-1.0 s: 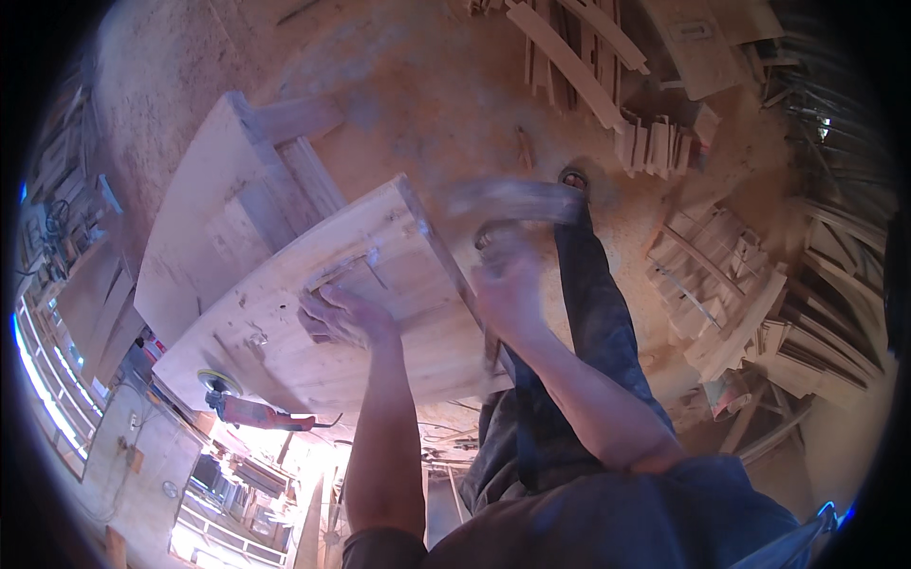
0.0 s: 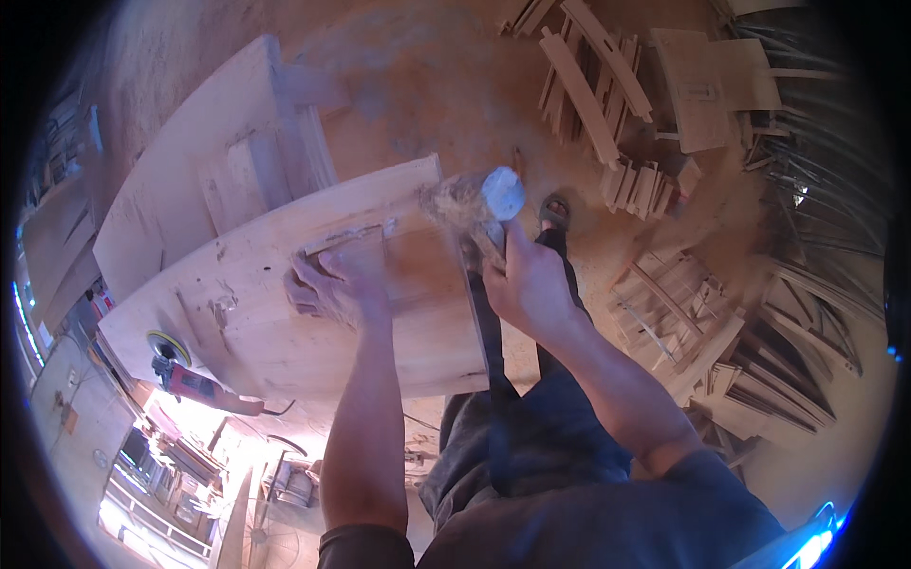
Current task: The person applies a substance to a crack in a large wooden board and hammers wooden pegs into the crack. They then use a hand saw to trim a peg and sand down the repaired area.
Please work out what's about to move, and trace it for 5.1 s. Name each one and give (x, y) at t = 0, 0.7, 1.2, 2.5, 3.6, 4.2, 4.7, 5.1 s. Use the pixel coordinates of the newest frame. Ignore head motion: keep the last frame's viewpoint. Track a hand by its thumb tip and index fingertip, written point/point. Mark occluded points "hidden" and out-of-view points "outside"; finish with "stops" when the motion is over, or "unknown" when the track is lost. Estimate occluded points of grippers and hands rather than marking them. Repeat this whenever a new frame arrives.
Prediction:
heavy hammer with wooden handle: (484, 213) (519, 224) (509, 234) (486, 221) (480, 225) (492, 236) (474, 236) (470, 228)
left hand: (325, 255)/(293, 259) (424, 198)/(337, 179) (427, 211)/(348, 177) (422, 214)/(350, 174) (417, 216)/(351, 174) (405, 217)/(330, 184) (410, 220)/(333, 183) (416, 217)/(343, 181)
right hand: (497, 260)/(505, 235) (480, 275)/(491, 263) (469, 274)/(486, 256) (477, 268)/(497, 236) (466, 272)/(483, 250) (481, 282)/(490, 260) (479, 276)/(490, 258) (485, 277)/(496, 245)

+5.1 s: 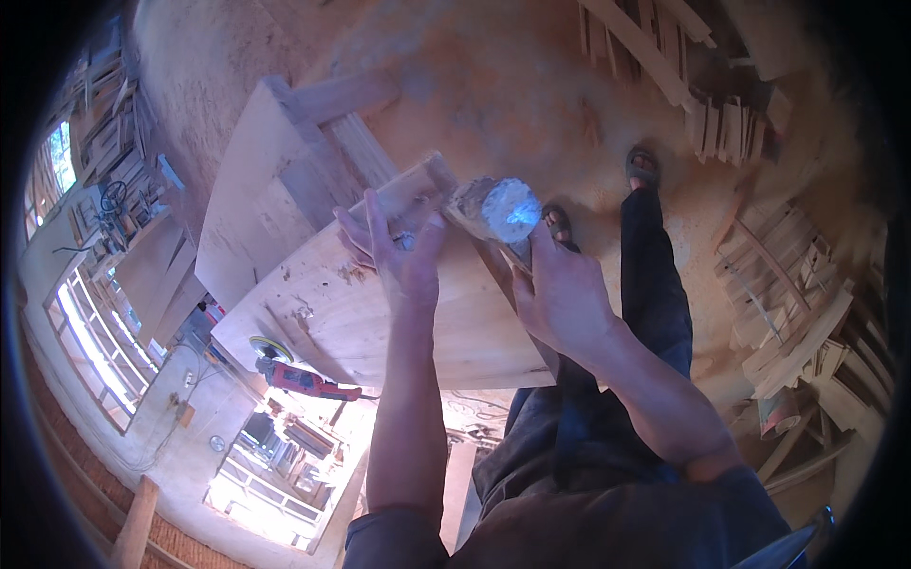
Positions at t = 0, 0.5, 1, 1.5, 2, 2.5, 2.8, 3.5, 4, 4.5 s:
heavy hammer with wooden handle: (498, 222) (521, 218) (520, 215) (523, 219) (520, 217) (524, 220) (526, 217) (702, 193) hidden hidden
right hand: (522, 275)/(530, 237) (515, 275)/(536, 226) (517, 277)/(537, 226) (517, 279)/(539, 234) (522, 280)/(542, 233) (514, 281)/(535, 251) (518, 277)/(538, 245) (710, 223)/(713, 232) (710, 261)/(704, 259) (776, 255)/(776, 250)

